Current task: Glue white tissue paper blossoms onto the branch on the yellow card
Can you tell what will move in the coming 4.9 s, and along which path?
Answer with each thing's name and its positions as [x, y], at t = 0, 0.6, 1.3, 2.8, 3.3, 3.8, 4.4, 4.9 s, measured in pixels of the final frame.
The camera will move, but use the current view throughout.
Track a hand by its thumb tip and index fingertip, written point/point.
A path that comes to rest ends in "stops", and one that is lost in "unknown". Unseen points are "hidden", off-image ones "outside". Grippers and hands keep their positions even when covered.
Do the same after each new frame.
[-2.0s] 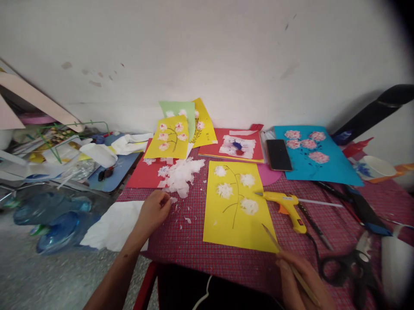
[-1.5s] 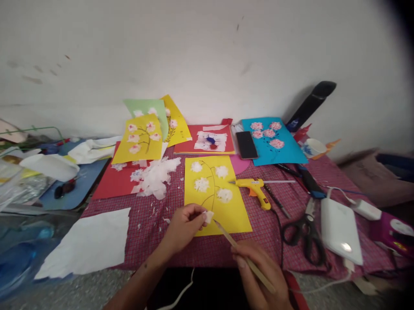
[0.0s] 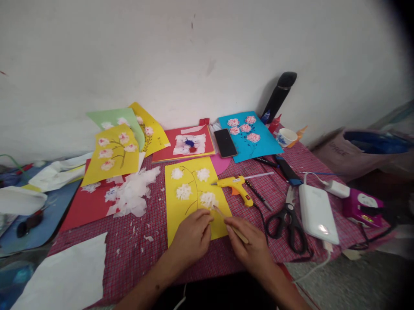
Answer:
wooden craft stick: [231, 225] [230, 224] [226, 223] [232, 225] [241, 220] [232, 213] [231, 226] [224, 223]
left hand: [208, 227]/[215, 221] [208, 226]/[216, 220] [208, 226]/[215, 221] [208, 226]/[214, 222] [208, 230]/[214, 225] [194, 233]/[202, 227] [195, 234]/[200, 219] [199, 240]/[204, 224]
right hand: [232, 229]/[225, 222] [228, 227]/[221, 220] [226, 226]/[219, 220] [232, 229]/[227, 225] [239, 226]/[233, 220] [232, 218]/[225, 210] [233, 234]/[225, 225] [220, 226]/[216, 222]

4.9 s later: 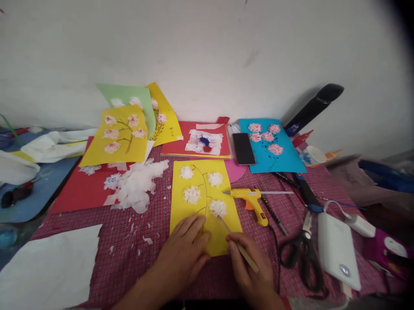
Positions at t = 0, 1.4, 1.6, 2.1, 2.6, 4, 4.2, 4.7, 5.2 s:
wooden craft stick: [238, 244] [240, 258] [239, 258] [240, 260] [238, 262] [236, 264] [233, 258] [230, 250] [229, 246]
small white tissue piece: hidden hidden hidden [136, 212] [137, 220] [220, 223] [220, 221] [215, 216] [215, 216]
left hand: [204, 253]/[212, 237] [130, 216]/[134, 207] [137, 213]/[135, 213] [135, 211]/[129, 219] [136, 219]/[133, 229] [221, 228]/[222, 230] [218, 221]/[221, 226] [208, 218]/[214, 213] [211, 219]/[214, 213]
right hand: [234, 246]/[229, 240] [234, 261]/[232, 252] [234, 259]/[231, 250] [235, 263]/[232, 253] [236, 265]/[231, 254] [235, 268]/[229, 257] [232, 260]/[225, 249] [229, 255]/[222, 242] [226, 249]/[220, 237]

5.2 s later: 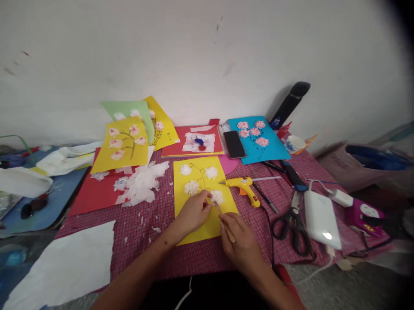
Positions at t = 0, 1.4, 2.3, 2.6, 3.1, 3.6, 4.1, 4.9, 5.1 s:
wooden craft stick: [226, 223] [236, 244] [232, 237] [203, 237] [194, 234] stops
yellow hot glue gun: [243, 187] [243, 187] [243, 187] [243, 187] [242, 185] [256, 215] [228, 227] [228, 221] [229, 220]
small white tissue piece: [213, 202] [215, 214] [196, 224] [167, 207] [177, 215] [178, 217] stops
left hand: [210, 205]/[213, 200] [214, 221]/[217, 215] [199, 221]/[199, 226] [169, 207]/[172, 210] [175, 214]/[179, 214] [175, 216]/[181, 216] stops
right hand: [224, 226]/[218, 216] [236, 250]/[228, 240] [235, 242]/[229, 236] [211, 249]/[197, 239] [249, 196]/[253, 194] [250, 231]/[247, 228] [231, 235]/[229, 228] [228, 225]/[231, 230] [228, 224]/[233, 231]

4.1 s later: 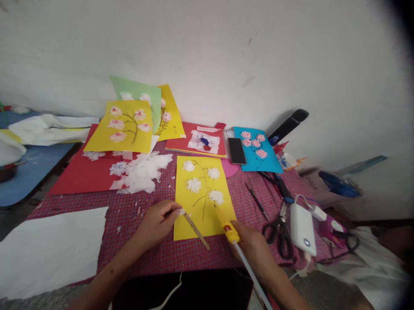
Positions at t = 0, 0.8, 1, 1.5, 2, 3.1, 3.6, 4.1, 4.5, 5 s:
wooden craft stick: [197, 231] [197, 231] [197, 231] [197, 231] [197, 231] [197, 231] [197, 231] [199, 224] [236, 240] [243, 236]
yellow hot glue gun: [227, 226] [228, 221] [228, 221] [231, 221] [245, 220] [246, 192] stops
small white tissue piece: [182, 212] [181, 212] [181, 212] [181, 212] [181, 212] [181, 212] [180, 209] [178, 204] [197, 213] [213, 213]
left hand: [180, 210]/[184, 212] [179, 211]/[183, 212] [179, 210]/[183, 212] [179, 210]/[183, 212] [180, 210]/[183, 213] [179, 210]/[183, 212] [179, 208]/[182, 209] [178, 202]/[180, 203] [197, 212]/[198, 213] [214, 210]/[214, 212]
right hand: [229, 235]/[226, 228] [228, 225]/[229, 230] [227, 224]/[230, 231] [229, 225]/[231, 231] [239, 228]/[237, 230] [248, 191]/[243, 200] [226, 225]/[223, 225] [207, 237]/[205, 232] [236, 255]/[231, 240] [243, 245]/[239, 234]

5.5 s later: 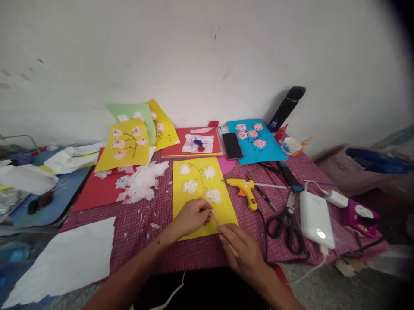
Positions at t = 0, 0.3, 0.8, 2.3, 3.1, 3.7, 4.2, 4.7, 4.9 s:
wooden craft stick: [224, 233] [224, 228] [223, 227] [234, 232] [224, 224] [221, 219] [218, 212] [221, 204] [221, 204]
small white tissue piece: [210, 212] [214, 207] [213, 205] [212, 227] [214, 204] [212, 202] stops
left hand: [210, 212]/[212, 213] [210, 208]/[216, 208] [210, 208]/[216, 207] [211, 229]/[218, 227] [212, 207]/[211, 210] [207, 206]/[211, 197] [206, 206]/[209, 196] [206, 205]/[207, 207] [205, 207]/[209, 208]
right hand: [225, 240]/[217, 228] [225, 234]/[217, 222] [225, 233]/[216, 220] [235, 235]/[232, 230] [221, 225]/[216, 220] [219, 218]/[214, 215] [218, 213]/[212, 210] [218, 204]/[215, 206] [219, 204]/[215, 205]

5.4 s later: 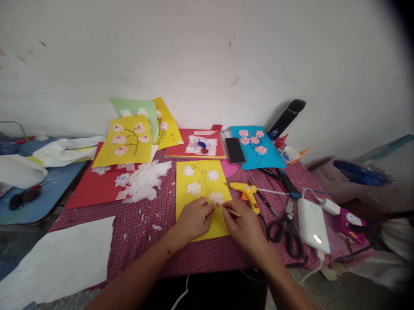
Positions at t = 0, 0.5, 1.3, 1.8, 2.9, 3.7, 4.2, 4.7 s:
wooden craft stick: [229, 209] [231, 211] [232, 212] [234, 211] [253, 230] [250, 234] [245, 230] [255, 217]
left hand: [211, 212]/[212, 215] [211, 211]/[213, 210] [211, 211]/[214, 208] [211, 211]/[212, 210] [202, 212]/[207, 211] [206, 200]/[212, 197] [210, 192]/[213, 196] [212, 198]/[216, 200]
right hand: [225, 210]/[222, 208] [226, 211]/[223, 209] [228, 211]/[224, 210] [230, 212]/[227, 210] [248, 230]/[245, 226] [246, 236]/[241, 229] [245, 236]/[242, 229] [247, 215]/[244, 208]

